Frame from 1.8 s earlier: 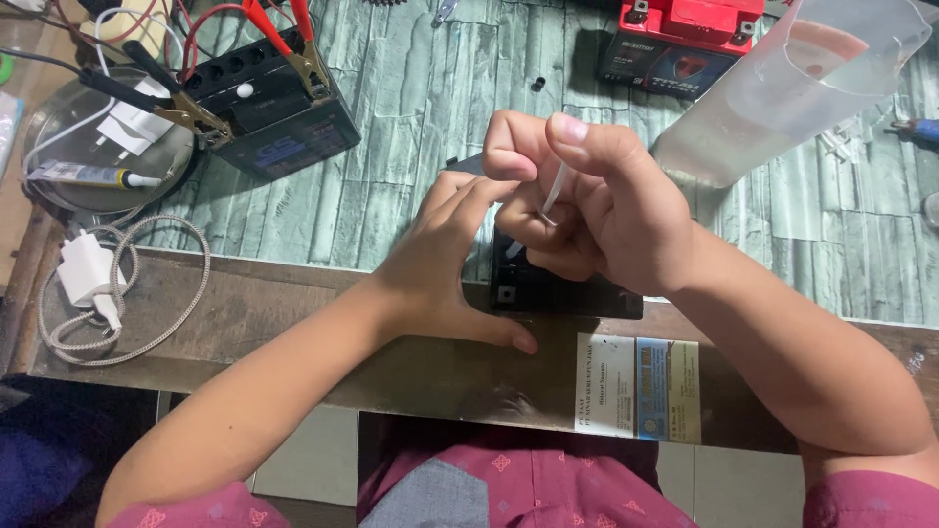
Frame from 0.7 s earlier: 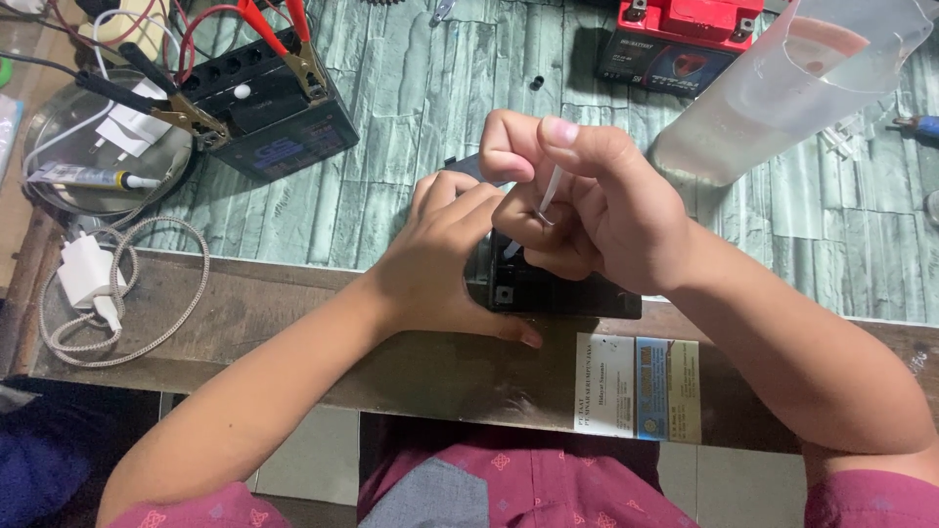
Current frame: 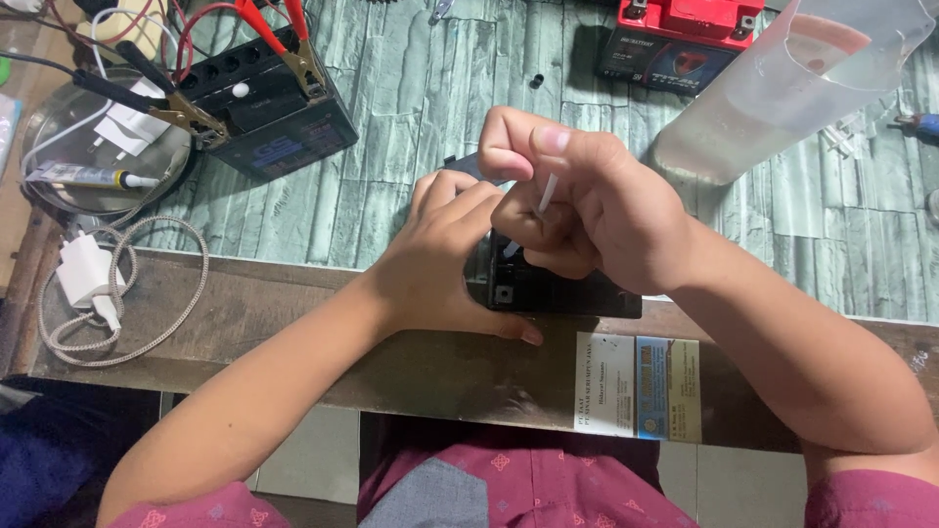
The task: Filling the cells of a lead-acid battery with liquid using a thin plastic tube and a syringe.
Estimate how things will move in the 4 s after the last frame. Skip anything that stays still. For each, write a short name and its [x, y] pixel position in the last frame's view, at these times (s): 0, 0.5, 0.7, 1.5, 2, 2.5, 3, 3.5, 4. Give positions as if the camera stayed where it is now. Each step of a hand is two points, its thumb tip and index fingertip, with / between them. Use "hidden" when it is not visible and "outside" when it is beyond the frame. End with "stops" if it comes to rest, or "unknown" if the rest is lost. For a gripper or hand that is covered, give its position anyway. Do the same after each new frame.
thin plastic syringe with white plunger: [540, 214] [537, 213] [538, 213] [537, 208] [538, 207] [535, 205] [537, 205] [533, 207] [555, 192]
right hand: [534, 141]/[529, 184] [527, 144]/[529, 181] [528, 143]/[529, 175] [522, 143]/[532, 172] [519, 143]/[534, 172] [519, 152]/[510, 168] [515, 152]/[517, 167] [547, 183]/[514, 166] [579, 165]/[547, 143]

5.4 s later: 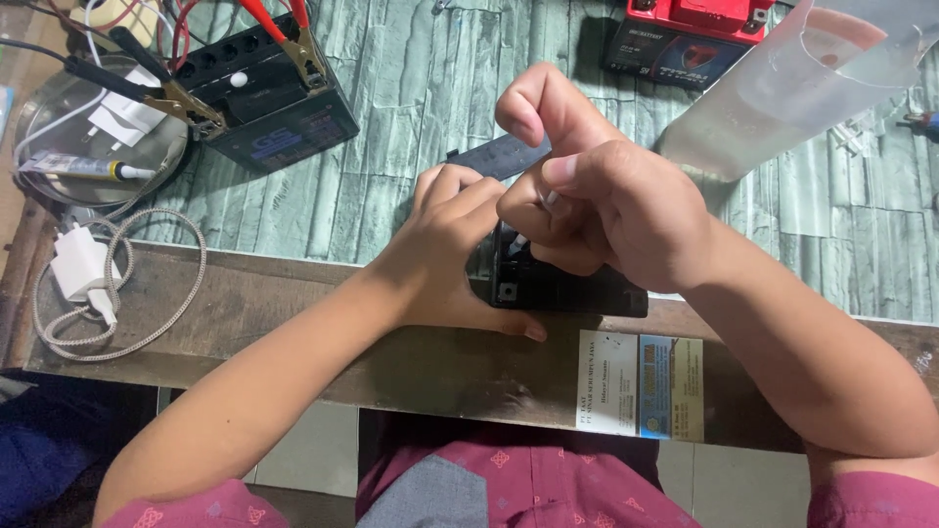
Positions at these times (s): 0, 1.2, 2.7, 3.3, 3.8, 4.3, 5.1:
thin plastic syringe with white plunger: [547, 202] [544, 203] [546, 204] hidden hidden outside outside
left hand: [537, 344]/[538, 172] [535, 345]/[541, 185] [535, 343]/[535, 197] [532, 344]/[536, 216] [498, 289]/[540, 193] [806, 52]/[874, 30] outside

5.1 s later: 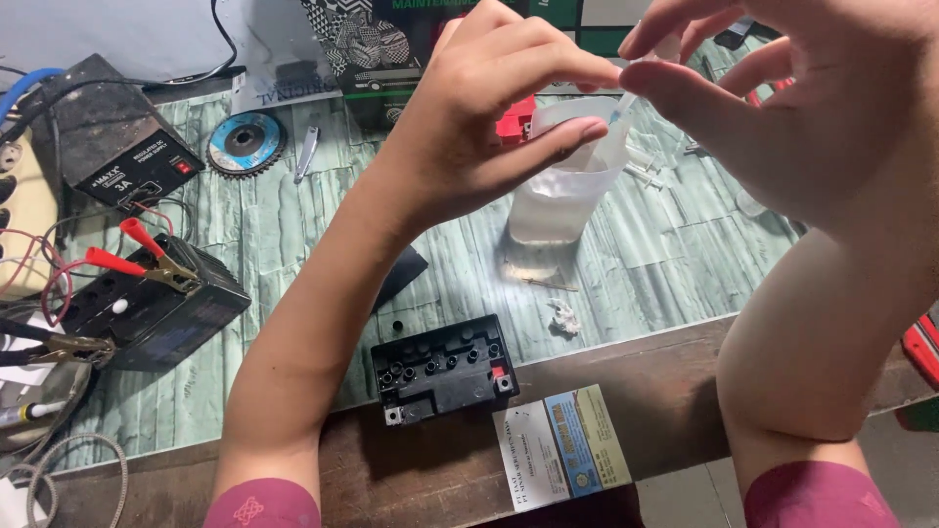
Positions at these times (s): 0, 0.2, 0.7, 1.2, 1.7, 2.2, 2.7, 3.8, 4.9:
thin plastic syringe with white plunger: [628, 97] [616, 106] [592, 110] [587, 110] [583, 125] [579, 139] stops
left hand: [606, 131]/[613, 87] [617, 129]/[611, 91] [607, 133]/[593, 109] [596, 135]/[586, 121] [591, 138]/[581, 130] [590, 135]/[577, 135] [593, 136]/[575, 136] [589, 132]/[570, 132] [591, 146]/[574, 134]
right hand: [619, 62]/[643, 64] [607, 77]/[630, 75] [584, 101]/[595, 91] [607, 112]/[597, 96] [597, 115]/[606, 107] [591, 122]/[601, 127] [597, 110]/[603, 118] [595, 121]/[608, 118] [606, 101]/[619, 97]

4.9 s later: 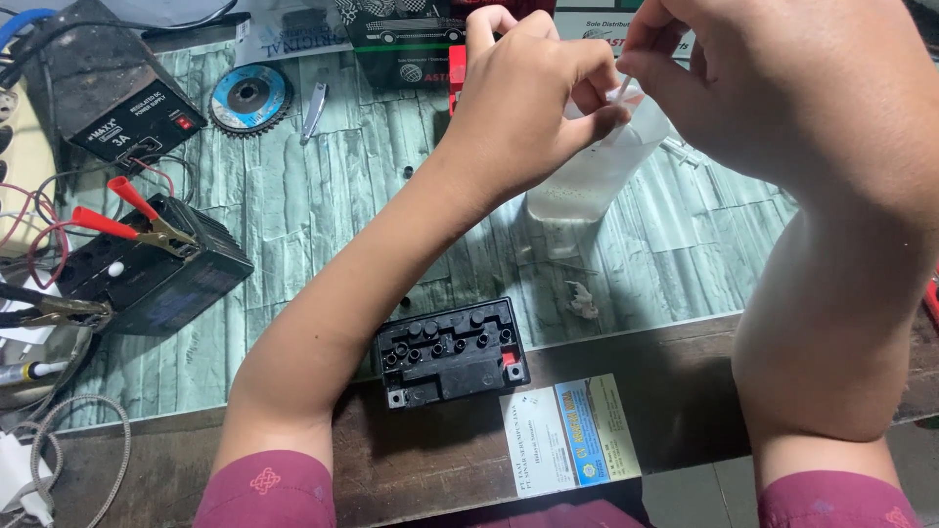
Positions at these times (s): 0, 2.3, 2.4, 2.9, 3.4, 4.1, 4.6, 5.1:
thin plastic syringe with white plunger: [616, 100] [657, 69] [656, 65] [642, 41] [638, 37] [663, 42] [641, 75] hidden
left hand: [627, 113]/[609, 98] [610, 98]/[635, 79] [623, 88]/[640, 81] [636, 63]/[642, 66] [622, 58]/[627, 47] [624, 69]/[622, 63] unknown

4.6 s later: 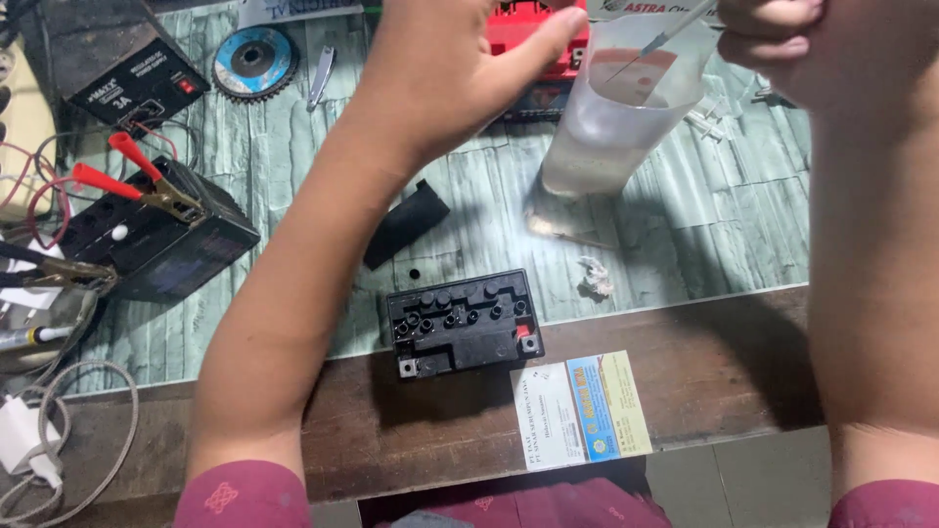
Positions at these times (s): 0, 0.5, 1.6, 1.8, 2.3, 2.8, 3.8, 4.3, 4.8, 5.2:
thin plastic syringe with white plunger: [678, 28] hidden [410, 264] [371, 279] [327, 315] [335, 318] [331, 320] [335, 316] [338, 315] [330, 325]

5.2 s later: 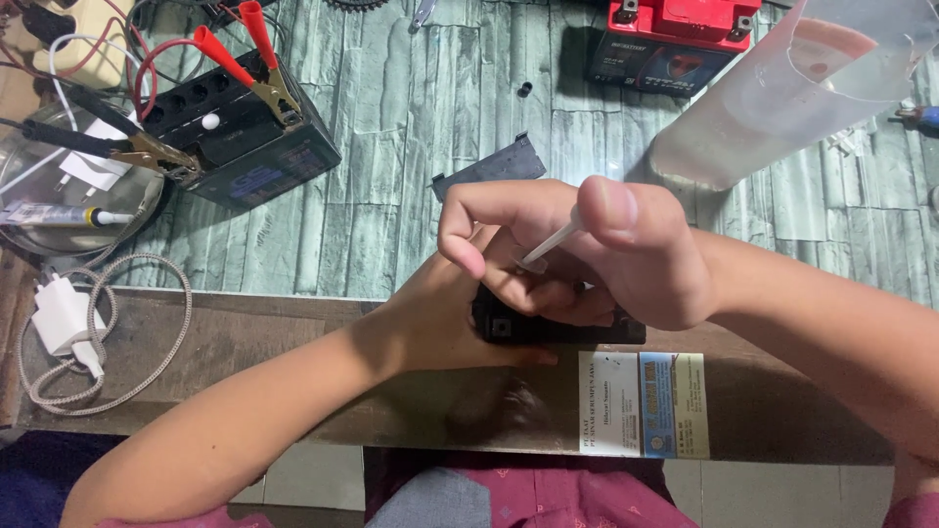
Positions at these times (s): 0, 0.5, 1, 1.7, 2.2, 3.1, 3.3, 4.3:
thin plastic syringe with white plunger: [531, 258] [540, 260] [534, 254] [533, 253] [540, 239] [530, 253] stops
left hand: [553, 363]/[559, 248] [551, 363]/[558, 253] [555, 361]/[551, 273] [555, 363]/[534, 285] [555, 356]/[554, 268] [554, 362]/[549, 267] [551, 361]/[543, 263] [554, 362]/[554, 258]
right hand: [585, 205]/[484, 273] [584, 228]/[502, 281] [550, 202]/[505, 248] [544, 201]/[505, 240] [560, 182]/[505, 234] [544, 206]/[500, 239] [540, 198]/[496, 236] [535, 207]/[501, 235]

